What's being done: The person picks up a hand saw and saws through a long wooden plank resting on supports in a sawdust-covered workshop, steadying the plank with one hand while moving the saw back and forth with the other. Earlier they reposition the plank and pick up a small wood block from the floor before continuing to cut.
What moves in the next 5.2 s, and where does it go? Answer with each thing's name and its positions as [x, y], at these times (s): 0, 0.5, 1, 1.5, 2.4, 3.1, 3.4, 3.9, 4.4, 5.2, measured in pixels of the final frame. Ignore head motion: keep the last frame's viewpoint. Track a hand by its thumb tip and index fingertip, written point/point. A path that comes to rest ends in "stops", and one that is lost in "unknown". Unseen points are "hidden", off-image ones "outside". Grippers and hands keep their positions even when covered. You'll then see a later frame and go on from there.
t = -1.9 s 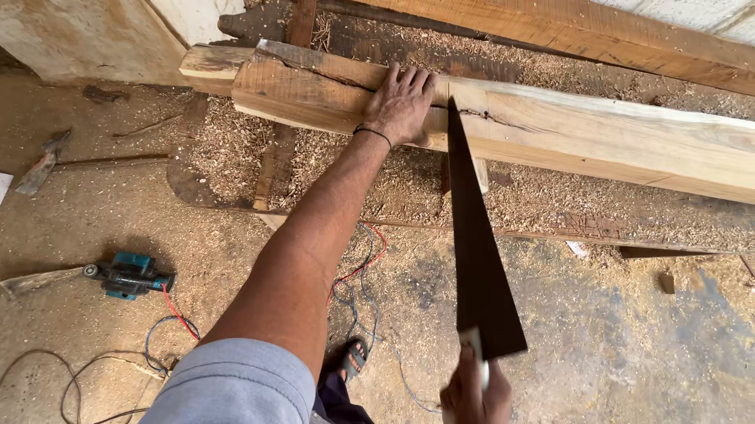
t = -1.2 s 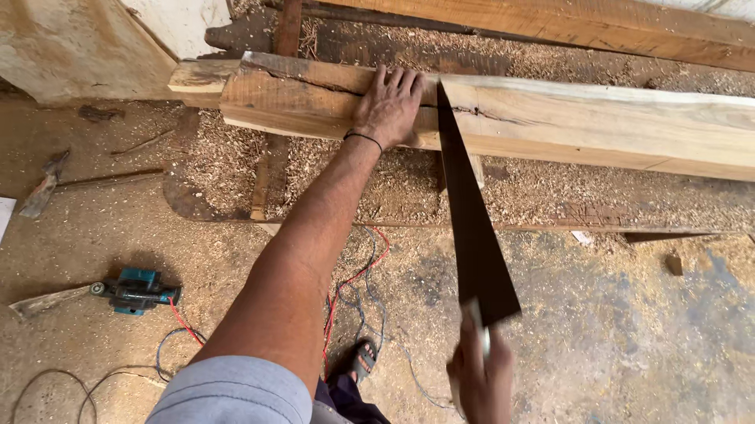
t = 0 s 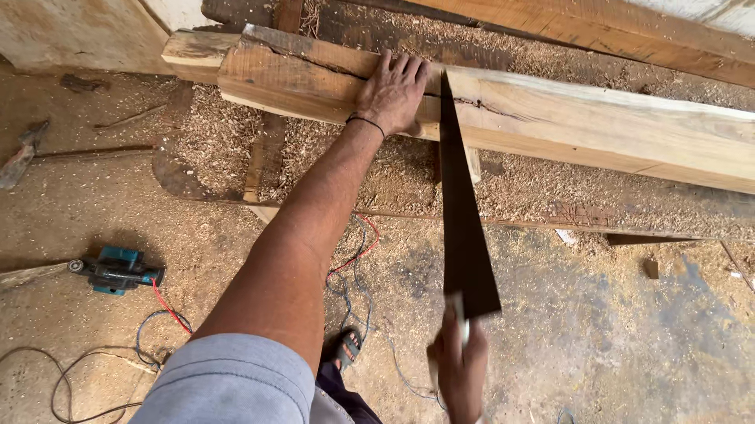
hand saw with dark blade and white handle: [464, 230] [454, 249] [451, 207] [450, 164] [460, 130] [450, 110] [445, 230] [436, 247] [444, 204] [459, 232]
left hand: [419, 137]/[423, 57] [415, 129]/[422, 55] [412, 124]/[422, 54] [419, 136]/[421, 56] [412, 137]/[415, 60] [404, 140]/[409, 63] [398, 135]/[410, 59] [401, 136]/[411, 59] [406, 119]/[419, 54] [417, 138]/[421, 61]
right hand: [450, 303]/[439, 306] [439, 318]/[433, 303] [432, 281]/[427, 275] [434, 240]/[421, 227] [452, 207]/[451, 175] [444, 178]/[436, 171] [445, 309]/[446, 283] [434, 335]/[434, 315] [436, 267]/[439, 253] [450, 314]/[446, 295]

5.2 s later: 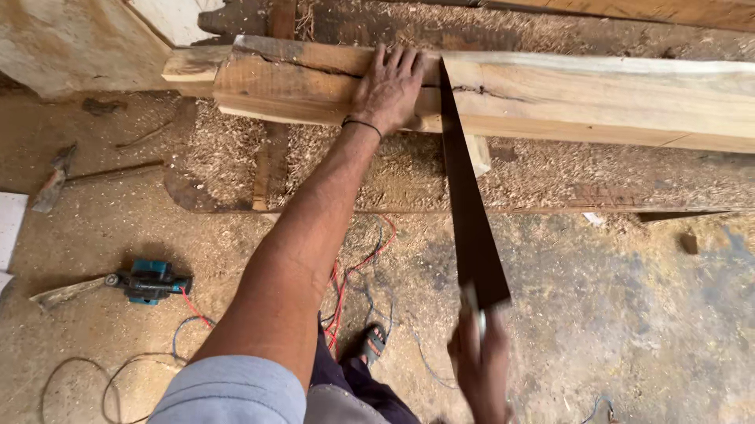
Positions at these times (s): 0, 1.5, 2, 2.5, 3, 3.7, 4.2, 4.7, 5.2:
hand saw with dark blade and white handle: [472, 224] [458, 166] [461, 102] [457, 106] [426, 218] [416, 89] [457, 111] [468, 243] [468, 188]
left hand: [422, 130]/[420, 49] [426, 130]/[421, 46] [425, 126]/[418, 45] [424, 128]/[419, 45] [406, 121]/[404, 50] [401, 106]/[401, 53] [411, 130]/[408, 51] [410, 125]/[413, 49] [419, 127]/[416, 48]
right hand: [468, 308]/[462, 289] [445, 246]/[446, 220] [450, 171]/[445, 167] [450, 170]/[446, 171] [418, 299]/[427, 281] [418, 168]/[427, 146] [459, 178]/[457, 163] [470, 328]/[470, 307] [462, 276]/[470, 241]

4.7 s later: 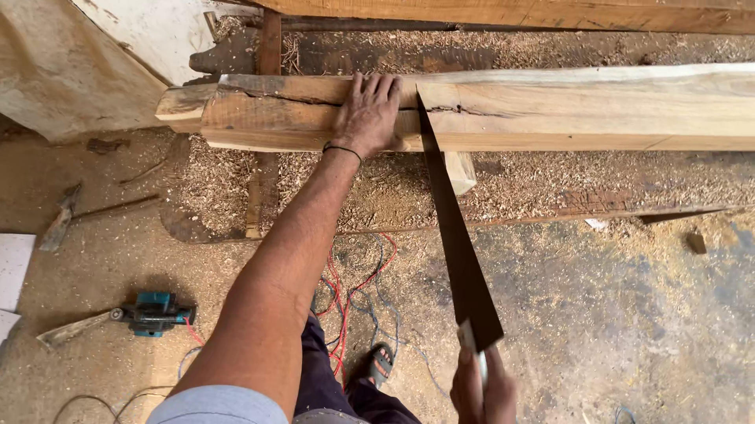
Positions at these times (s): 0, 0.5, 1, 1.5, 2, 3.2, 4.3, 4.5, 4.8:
hand saw with dark blade and white handle: [460, 259] [455, 205] [443, 146] [439, 105] [440, 132] [445, 136] [452, 188] [445, 136] [449, 221]
left hand: [397, 147]/[395, 75] [406, 148]/[397, 74] [407, 147]/[398, 73] [410, 145]/[400, 71] [412, 149]/[400, 69] [409, 144]/[400, 72] [410, 142]/[404, 66] [411, 143]/[399, 69] [402, 121]/[406, 63]
right hand: [468, 346]/[468, 324] [456, 293]/[461, 257] [446, 214]/[450, 198] [438, 173]/[435, 168] [447, 196]/[435, 166] [444, 210]/[447, 195] [449, 266]/[446, 255] [438, 211]/[441, 193] [445, 306]/[444, 291]

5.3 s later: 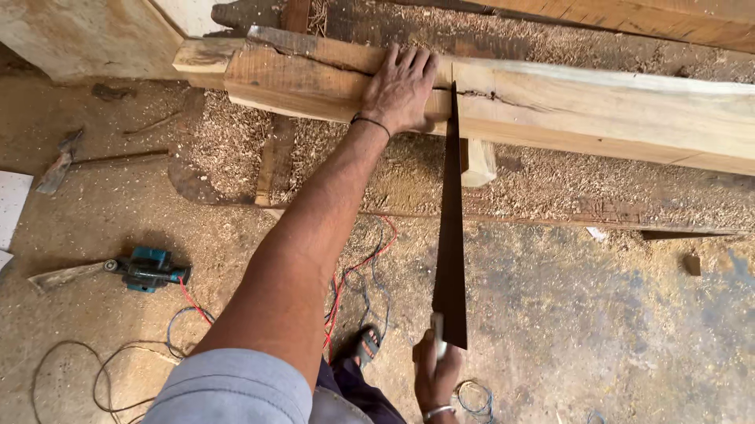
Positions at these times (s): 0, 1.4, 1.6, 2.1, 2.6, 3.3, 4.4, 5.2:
hand saw with dark blade and white handle: [451, 247] [466, 117] [456, 166] [449, 220] [457, 235] [447, 250] [452, 246] [487, 237]
left hand: [433, 129]/[433, 46] [428, 104]/[439, 41] [431, 124]/[433, 51] [426, 115]/[438, 50] [441, 142]/[444, 65] [439, 148]/[444, 78] [442, 145]/[446, 75] [423, 131]/[428, 54]
right hand: [430, 331]/[430, 321] [453, 193]/[451, 183] [434, 247]/[437, 220] [428, 296]/[425, 292] [432, 286]/[437, 279] [411, 301]/[410, 300] [416, 303]/[415, 305] [476, 315]/[462, 341]

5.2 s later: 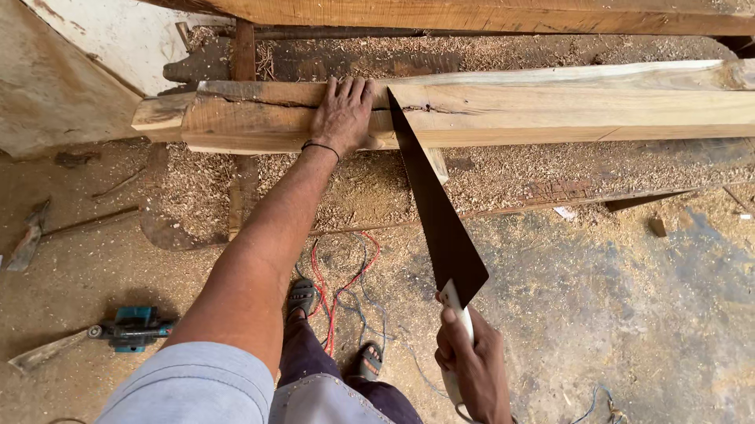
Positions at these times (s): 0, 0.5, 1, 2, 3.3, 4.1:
hand saw with dark blade and white handle: [446, 236] [406, 119] [427, 174] [450, 254] [429, 198] [413, 132]
right hand: [447, 309]/[440, 336] [413, 179]/[405, 185] [434, 240]/[422, 226] [454, 320]/[433, 321] [427, 268]/[424, 248] [411, 206]/[405, 206]

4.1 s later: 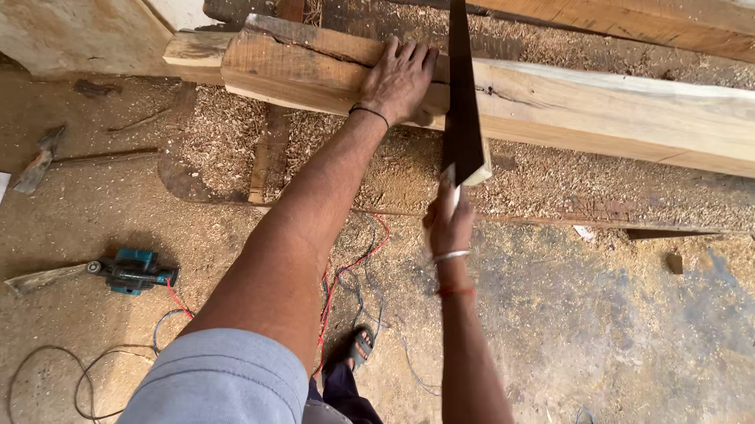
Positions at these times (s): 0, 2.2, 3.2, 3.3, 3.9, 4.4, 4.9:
hand saw with dark blade and white handle: [462, 118] [464, 118] [446, 225] [455, 156] [459, 136] [456, 205] [445, 239]
right hand: [445, 197]/[437, 196] [451, 199]/[438, 199] [430, 287]/[422, 277] [440, 230]/[434, 216] [447, 206]/[433, 215] [440, 269]/[429, 259] [430, 301]/[425, 287]

